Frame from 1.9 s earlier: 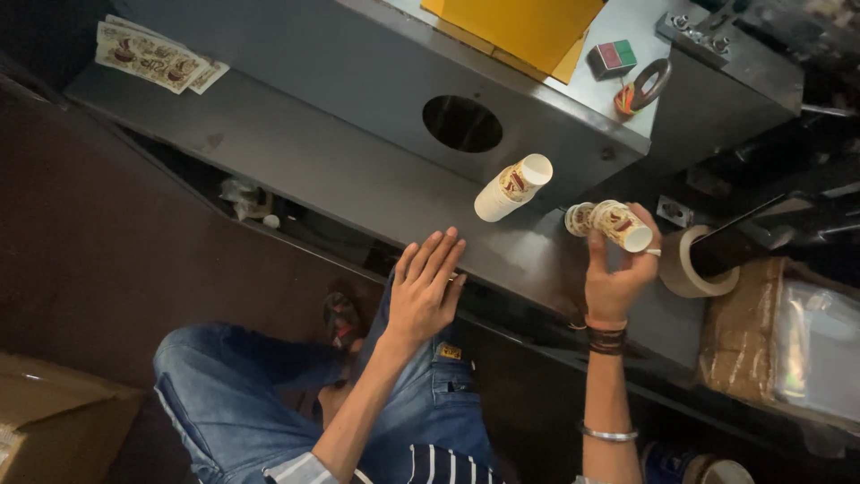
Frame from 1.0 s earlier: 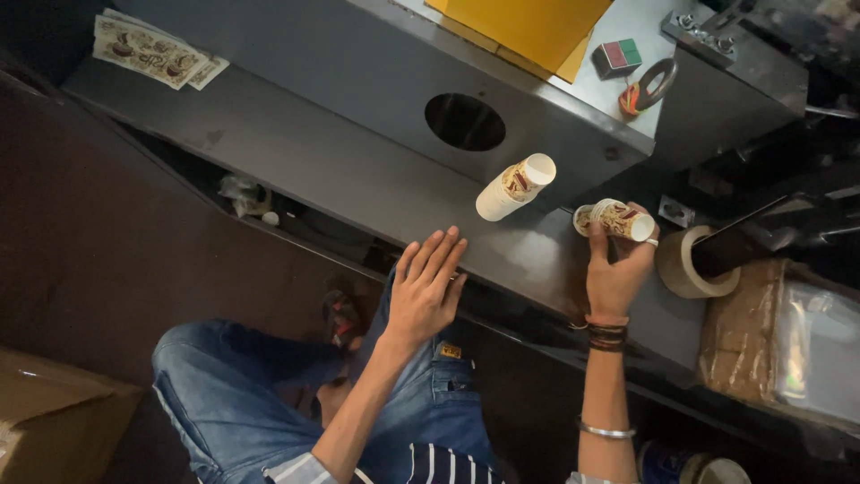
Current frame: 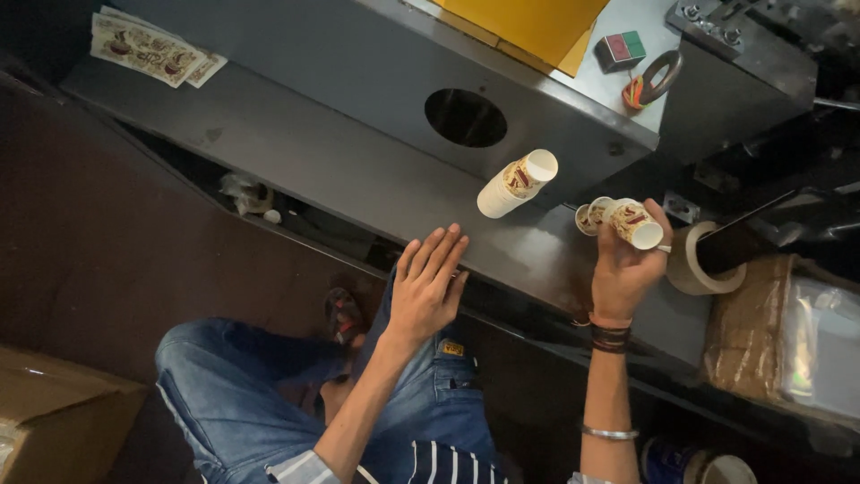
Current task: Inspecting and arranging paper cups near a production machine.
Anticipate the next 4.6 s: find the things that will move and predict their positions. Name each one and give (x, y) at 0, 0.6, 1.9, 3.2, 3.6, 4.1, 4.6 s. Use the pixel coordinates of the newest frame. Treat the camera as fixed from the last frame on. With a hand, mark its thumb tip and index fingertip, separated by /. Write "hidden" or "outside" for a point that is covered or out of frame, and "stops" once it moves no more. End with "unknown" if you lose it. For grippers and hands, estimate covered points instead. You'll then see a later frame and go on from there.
short stack of printed paper cups: (632, 223) (631, 222) (636, 215) (621, 222) (596, 213) stops
right hand: (602, 227)/(648, 203) (600, 223)/(643, 201) (611, 220)/(653, 202) (602, 228)/(626, 213) (584, 223)/(618, 199) (570, 221)/(614, 195) (573, 219)/(613, 197)

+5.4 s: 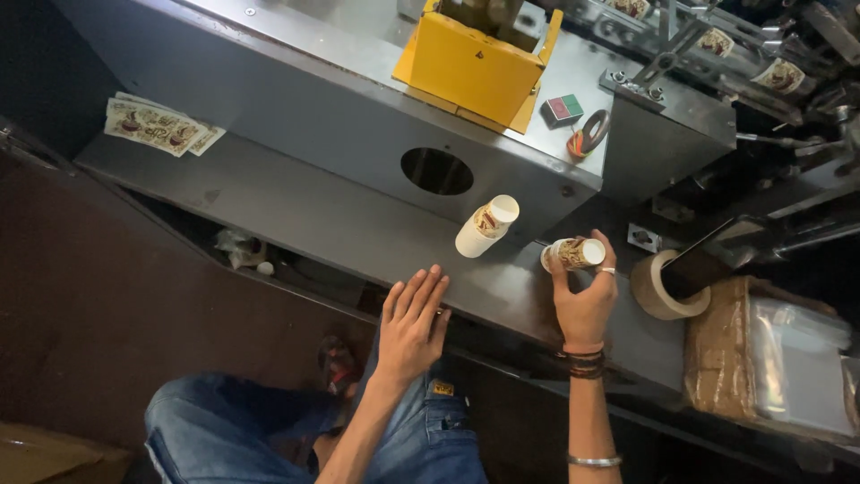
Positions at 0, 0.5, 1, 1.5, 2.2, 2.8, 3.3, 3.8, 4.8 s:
right hand: (551, 258)/(595, 232) (543, 259)/(585, 233) (549, 258)/(582, 236) (552, 259)/(603, 232) (552, 262)/(597, 232) (554, 260)/(598, 228) (557, 257)/(606, 232) (554, 260)/(604, 229) (555, 258)/(614, 224)

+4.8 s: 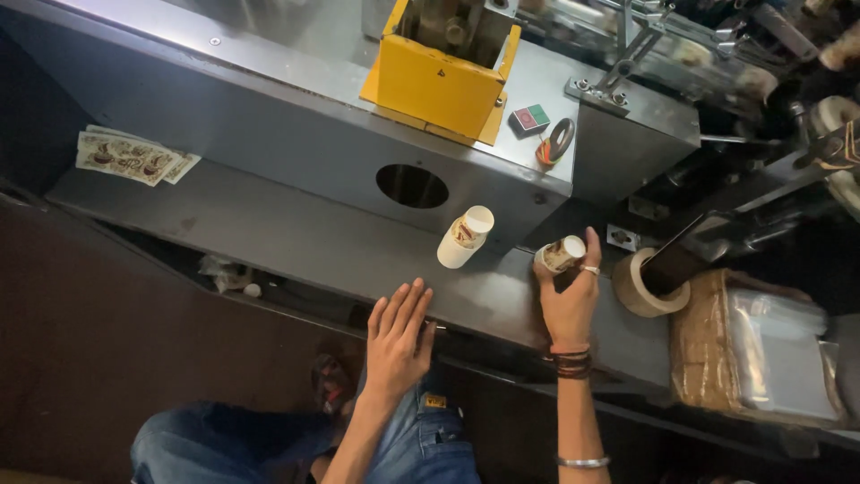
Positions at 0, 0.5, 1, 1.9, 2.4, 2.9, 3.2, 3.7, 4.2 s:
short stack of printed paper cups: (559, 255) (557, 257) (555, 254) (551, 257) (552, 254) (552, 256) (552, 255) (552, 256) (542, 254)
left hand: (430, 325)/(427, 290) (431, 325)/(427, 290) (432, 324)/(428, 290) (431, 324)/(429, 290) (432, 324)/(428, 289) (432, 324)/(429, 289) (433, 325)/(430, 290) (434, 325)/(429, 290) (464, 423)/(461, 409)
right hand: (535, 264)/(590, 229) (545, 259)/(581, 231) (537, 263)/(579, 229) (540, 263)/(571, 231) (531, 263)/(574, 229) (556, 257)/(573, 231) (536, 262)/(575, 229) (557, 259)/(575, 231) (532, 258)/(563, 231)

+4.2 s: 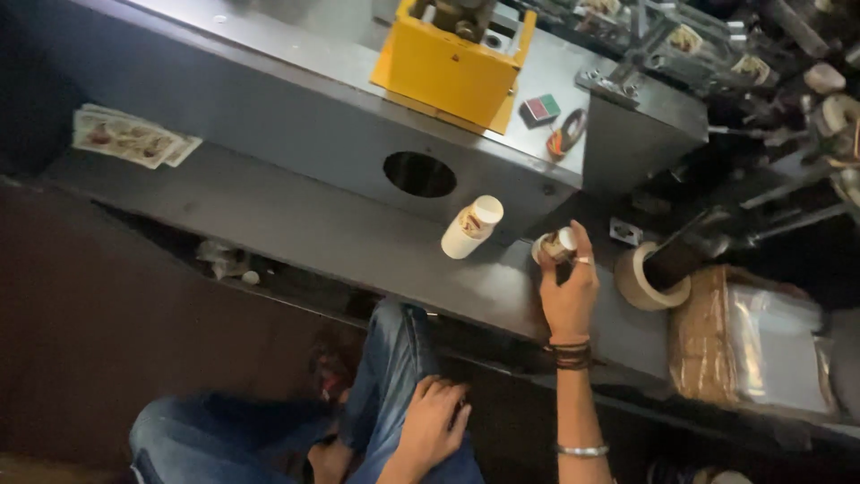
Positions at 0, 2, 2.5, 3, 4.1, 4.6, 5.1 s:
short stack of printed paper cups: (555, 246) (506, 276) stops
long stack of printed paper cups: hidden hidden (230, 432) (461, 406) (580, 219) (541, 221) (540, 211)
right hand: (541, 251)/(573, 224) (798, 149)/outside unknown

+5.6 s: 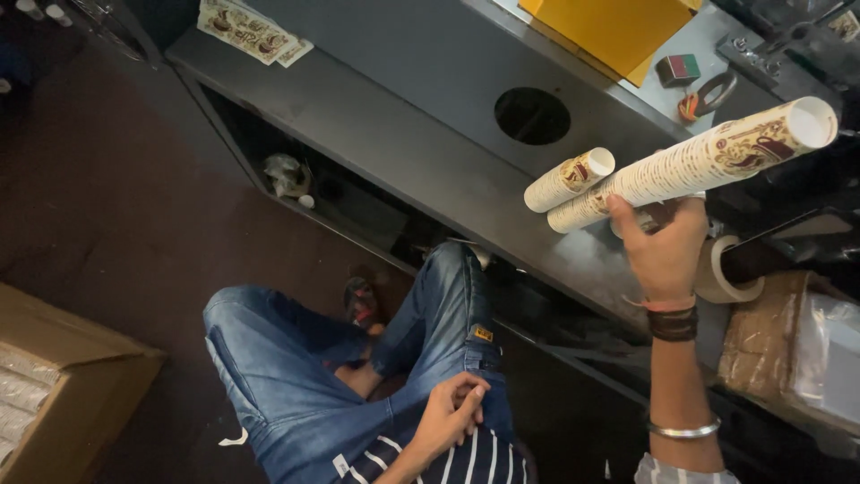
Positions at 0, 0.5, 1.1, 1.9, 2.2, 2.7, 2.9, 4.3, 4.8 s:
long stack of printed paper cups: (688, 167) (759, 161) (771, 209) (776, 158) (761, 134) (719, 181) (705, 217) (712, 217) (712, 217)
small stack of printed paper cups: hidden (598, 204) (598, 204) (598, 204) (598, 204) (598, 204) (598, 204) (589, 200) (570, 237)
right hand: (613, 200)/(649, 173) (654, 191)/(709, 151) (682, 226)/(746, 190) (668, 196)/(713, 178) (646, 192)/(691, 167) (636, 223)/(674, 214) (621, 243)/(651, 237) (581, 204)/(633, 176) (608, 232)/(637, 209)

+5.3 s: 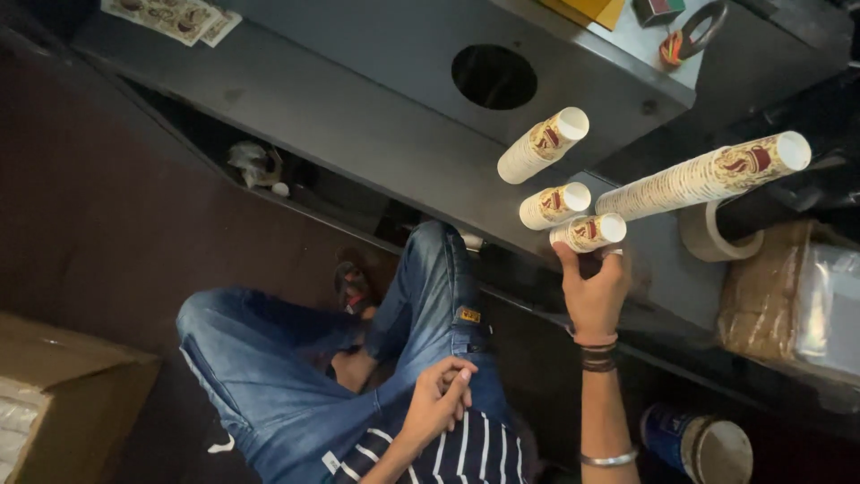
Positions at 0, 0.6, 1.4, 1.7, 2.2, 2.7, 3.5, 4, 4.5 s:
long stack of printed paper cups: (703, 179) (703, 179) (703, 179) (703, 179) (703, 179) (703, 179) (703, 179) (646, 188) (648, 178)
small stack of printed paper cups: (554, 206) (554, 206) (529, 235) (592, 263) (606, 244) (670, 235) (588, 163) stops
small stack of printed paper cups: (589, 234) (583, 225) (580, 217) stops
right hand: (556, 243)/(586, 236) (567, 232)/(607, 206) (526, 240)/(549, 215) (582, 267)/(619, 242) (584, 251)/(640, 220) (618, 238)/(673, 214) (642, 217)/(683, 202) (611, 206)/(642, 183) (614, 195)/(660, 175)

